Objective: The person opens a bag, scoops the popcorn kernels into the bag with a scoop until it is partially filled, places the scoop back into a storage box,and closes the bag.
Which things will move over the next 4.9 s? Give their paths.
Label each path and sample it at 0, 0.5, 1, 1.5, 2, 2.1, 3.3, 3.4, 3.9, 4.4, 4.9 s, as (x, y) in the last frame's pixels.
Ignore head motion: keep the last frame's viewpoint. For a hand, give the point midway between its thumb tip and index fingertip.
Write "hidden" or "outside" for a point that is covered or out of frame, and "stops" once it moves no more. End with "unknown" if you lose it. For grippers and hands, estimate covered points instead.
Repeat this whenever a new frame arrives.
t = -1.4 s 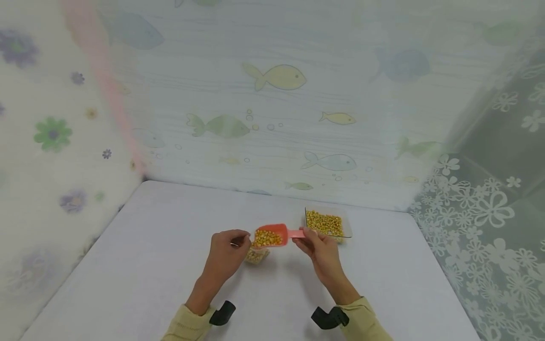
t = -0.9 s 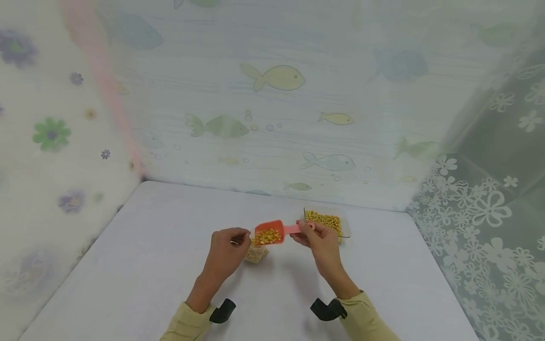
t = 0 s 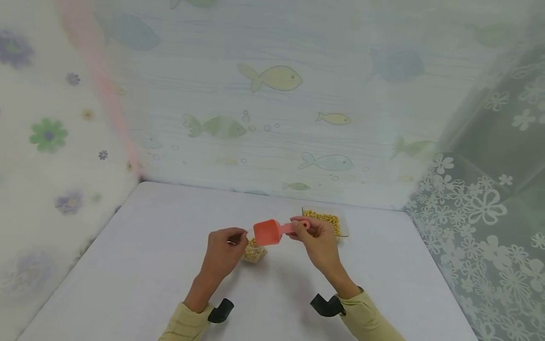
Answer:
red plastic scoop: (272, 232) (304, 216) (338, 217) (342, 220) (333, 224) (332, 224) (332, 225) (332, 224) (333, 221) (332, 222) (324, 227)
right hand: (290, 222) (328, 211) (353, 215) (347, 217) (348, 218) (348, 219) (351, 223) (351, 223) (353, 223) (352, 224) (344, 227)

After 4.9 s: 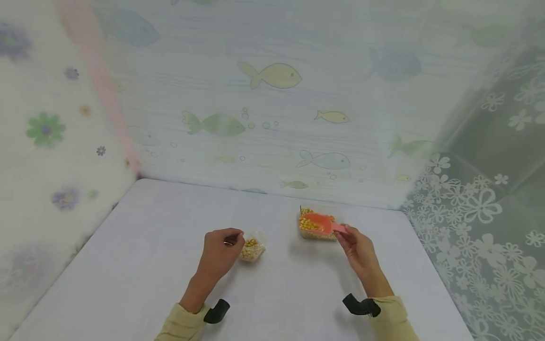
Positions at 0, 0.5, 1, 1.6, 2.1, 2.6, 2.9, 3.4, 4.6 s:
red plastic scoop: (322, 224) (298, 232) (276, 235) (271, 232) (270, 236) (305, 227) (336, 221) (344, 223) (329, 224)
right hand: (342, 225) (320, 228) (298, 228) (290, 224) (285, 230) (325, 224) (351, 220) (357, 221) (345, 220)

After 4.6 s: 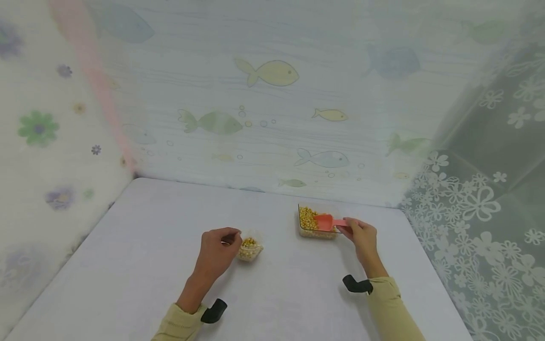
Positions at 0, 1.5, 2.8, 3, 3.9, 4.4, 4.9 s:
red plastic scoop: (327, 223) (330, 219) (301, 231) (291, 233) (267, 232) (264, 237) (294, 222)
right hand: (344, 218) (351, 220) (321, 228) (312, 228) (287, 223) (278, 231) (315, 218)

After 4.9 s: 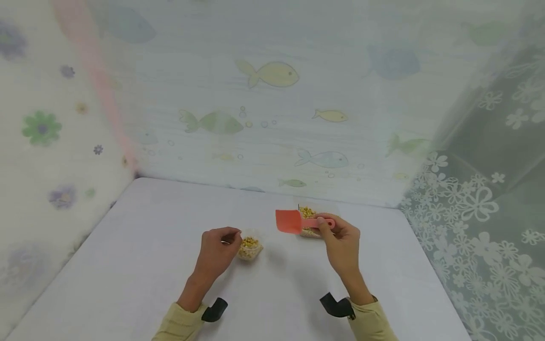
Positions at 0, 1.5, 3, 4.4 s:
red plastic scoop: (294, 222) (320, 222) (320, 217) (273, 235)
right hand: (315, 218) (335, 219) (339, 222) (295, 229)

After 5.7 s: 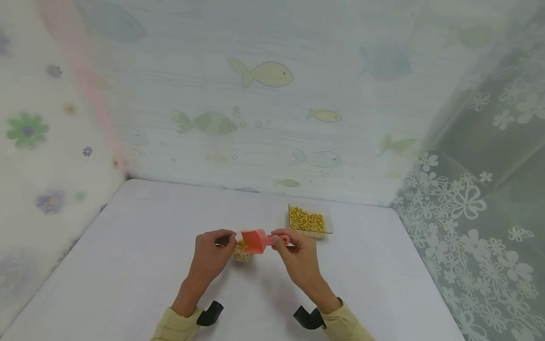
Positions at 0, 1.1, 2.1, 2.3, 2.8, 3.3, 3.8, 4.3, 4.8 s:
red plastic scoop: (260, 241) (304, 219) (318, 223) stops
right hand: (270, 236) (326, 217) (336, 221) (335, 220) (341, 220) (343, 220) (263, 245) (257, 240) (262, 239)

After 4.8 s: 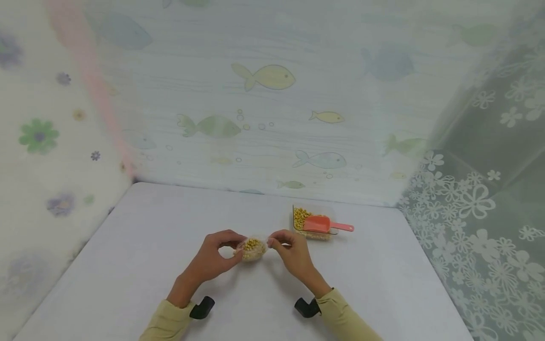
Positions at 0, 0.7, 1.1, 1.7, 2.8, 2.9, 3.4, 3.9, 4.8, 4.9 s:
left hand: (244, 246) (242, 236) (243, 237) (244, 238) (247, 239) (247, 240) (248, 240) (252, 242) (257, 243) (257, 243)

